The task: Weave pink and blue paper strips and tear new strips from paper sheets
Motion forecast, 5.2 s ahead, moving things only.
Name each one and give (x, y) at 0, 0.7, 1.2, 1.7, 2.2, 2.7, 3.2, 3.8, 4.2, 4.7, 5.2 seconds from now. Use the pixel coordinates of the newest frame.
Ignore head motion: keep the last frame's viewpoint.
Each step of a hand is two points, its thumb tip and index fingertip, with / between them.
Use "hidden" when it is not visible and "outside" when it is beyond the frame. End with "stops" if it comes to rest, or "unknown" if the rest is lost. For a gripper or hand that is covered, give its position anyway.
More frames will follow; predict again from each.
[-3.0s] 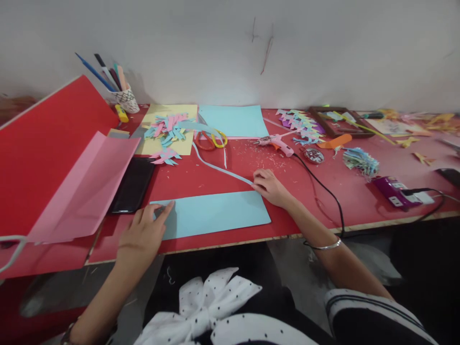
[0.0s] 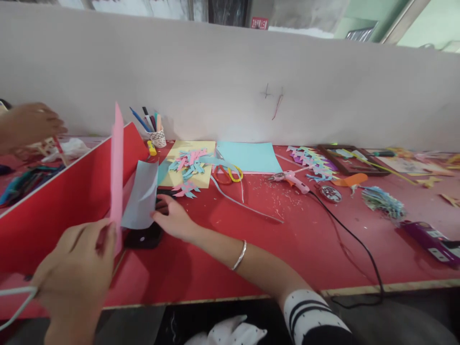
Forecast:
light blue rectangular paper piece: (142, 196) (159, 198) (154, 187) (136, 195) (128, 205) stops
narrow light blue paper strip: (241, 205) (241, 205) (241, 205) (241, 205) (241, 205) (241, 205) (241, 205) (241, 205) (241, 205) (225, 200) (225, 191)
pink paper sheet: (116, 179) (268, 187) (310, 169) (245, 214) (249, 231) (244, 234) (244, 236) (238, 273) (234, 237) (195, 238) (245, 249)
left hand: (115, 228)/(115, 223) (203, 266)/(212, 268) (163, 212)/(162, 196) (122, 235)/(126, 230) (226, 261)/(228, 248) (203, 252)/(206, 251) (193, 264)/(189, 271) (218, 264)/(218, 234) (227, 222)/(223, 211) (162, 217)/(162, 221) (222, 261)/(223, 268)
right hand: (147, 217)/(149, 197) (244, 193)/(235, 187) (308, 207)/(316, 191) (252, 235)/(245, 239) (242, 256)/(243, 258) (269, 240)/(272, 242) (307, 242)/(301, 243) (273, 195)/(275, 197) (248, 178)/(248, 179) (246, 213)/(243, 213) (241, 206)/(241, 198)

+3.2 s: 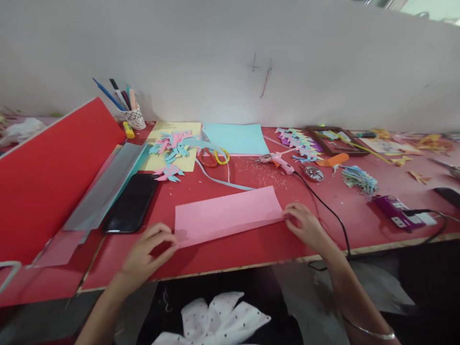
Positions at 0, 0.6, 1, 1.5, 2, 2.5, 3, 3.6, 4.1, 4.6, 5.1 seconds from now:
narrow light blue paper strip: (224, 183) (224, 183) (224, 183) (209, 182) (208, 172) (226, 179) stops
pink paper sheet: (229, 216) (223, 251) (218, 218) (178, 220) (229, 227) (235, 232) (238, 235) (235, 235) (235, 234) (234, 236) (234, 233)
left hand: (175, 244)/(173, 251) (201, 242)/(202, 215) (209, 202)/(207, 193) (139, 200)/(141, 204) (206, 240)/(207, 245) (195, 225)/(195, 214) (196, 221)/(188, 213) (194, 223)/(189, 208) (193, 223)/(190, 208) (191, 225)/(201, 211) (204, 223)/(207, 208)
right hand: (289, 218)/(283, 219) (257, 175)/(259, 177) (231, 157)/(230, 158) (232, 194)/(229, 195) (225, 187)/(226, 180) (232, 208)/(230, 210) (191, 211)/(195, 210) (192, 202)/(201, 209) (195, 199)/(202, 203) (202, 204)/(215, 207) (209, 201)/(219, 210)

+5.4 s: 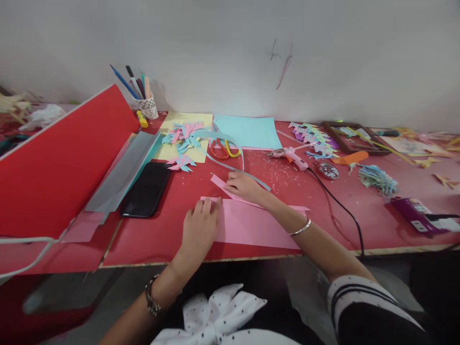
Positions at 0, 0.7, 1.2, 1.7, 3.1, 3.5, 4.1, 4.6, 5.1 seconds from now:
pink paper sheet: (244, 225) (242, 228) (242, 229) (234, 232) (226, 234) (225, 233) (220, 232) stops
long pink paper strip: (236, 197) (225, 197) (239, 199) (230, 199) (241, 199) (242, 200) (246, 198) (248, 197) (254, 191)
left hand: (214, 213)/(219, 200) (225, 220)/(223, 204) (223, 222)/(225, 204) (218, 222)/(227, 211) (229, 229)/(237, 214) (244, 237)/(242, 214) (238, 233)/(243, 218) (256, 242)/(253, 219) (260, 243)/(258, 224)
right hand: (223, 187)/(228, 194) (222, 197)/(232, 206) (227, 191)/(235, 196) (231, 203)/(242, 209) (242, 210)/(254, 217) (245, 210)/(255, 217) (250, 214)/(263, 220) (256, 210)/(268, 216) (263, 214)/(272, 221)

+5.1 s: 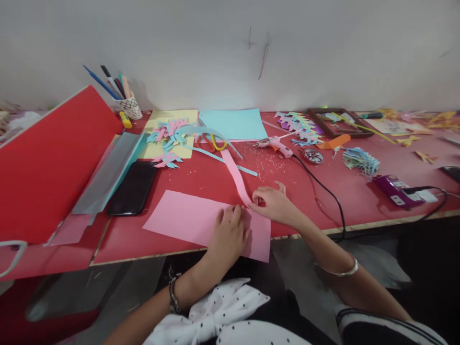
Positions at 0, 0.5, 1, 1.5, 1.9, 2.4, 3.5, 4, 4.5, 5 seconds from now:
pink paper sheet: (208, 223) (208, 224) (206, 227) (195, 230) (193, 212) (200, 195) stops
long pink paper strip: (239, 181) (242, 179) (246, 175) (243, 172) (243, 168) (227, 160) (230, 214) (224, 219) (219, 220) (217, 217)
left hand: (248, 229)/(245, 212) (254, 232)/(252, 211) (251, 230)/(250, 211) (242, 232)/(241, 211) (235, 214)/(233, 196) (221, 192)/(211, 164) (222, 212)/(223, 215) (208, 224)/(214, 221) (198, 227)/(201, 223) (190, 222)/(188, 229)
right hand: (249, 202)/(258, 207) (254, 197)/(263, 204) (260, 204)/(268, 211) (263, 197)/(269, 206) (270, 187)/(263, 187) (263, 187)/(251, 192) (241, 216)/(237, 210) (234, 219)/(231, 220) (216, 229)/(217, 223) (208, 218)/(213, 223)

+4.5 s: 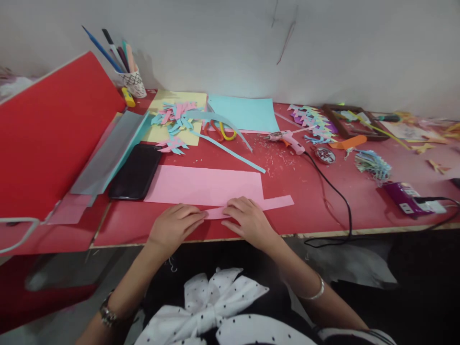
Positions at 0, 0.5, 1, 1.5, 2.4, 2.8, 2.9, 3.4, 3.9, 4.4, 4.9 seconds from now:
left hand: (203, 218)/(206, 215) (195, 213)/(192, 220) (196, 212)/(188, 221) (196, 211)/(186, 221) (182, 212)/(182, 214) (203, 232)/(205, 215) (210, 240)/(210, 217) (212, 240)/(212, 215) (181, 233)/(192, 215) (189, 212)/(191, 208) (199, 210)/(198, 214)
right hand: (221, 221)/(222, 215) (213, 210)/(217, 215) (214, 207)/(219, 212) (213, 208)/(218, 210) (213, 207)/(218, 210) (213, 208)/(217, 209) (212, 208)/(217, 209) (212, 207)/(216, 209) (213, 207)/(217, 210) (214, 207)/(218, 209) (235, 208)/(237, 211)

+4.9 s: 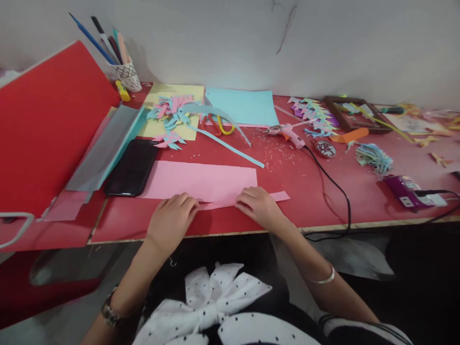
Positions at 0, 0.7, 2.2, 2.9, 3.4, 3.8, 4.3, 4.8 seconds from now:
left hand: (196, 206)/(197, 210) (222, 203)/(215, 206) (223, 202)/(218, 207) (223, 201)/(216, 207) (218, 208)/(211, 210) (215, 208)/(212, 210) (214, 205)/(204, 210) (201, 205)/(193, 212)
right hand: (233, 203)/(236, 206) (244, 201)/(245, 203) (254, 197)/(258, 205) (264, 196)/(269, 203) (268, 195)/(267, 198) (232, 206)/(232, 209) (229, 201)/(234, 207) (230, 200)/(235, 206)

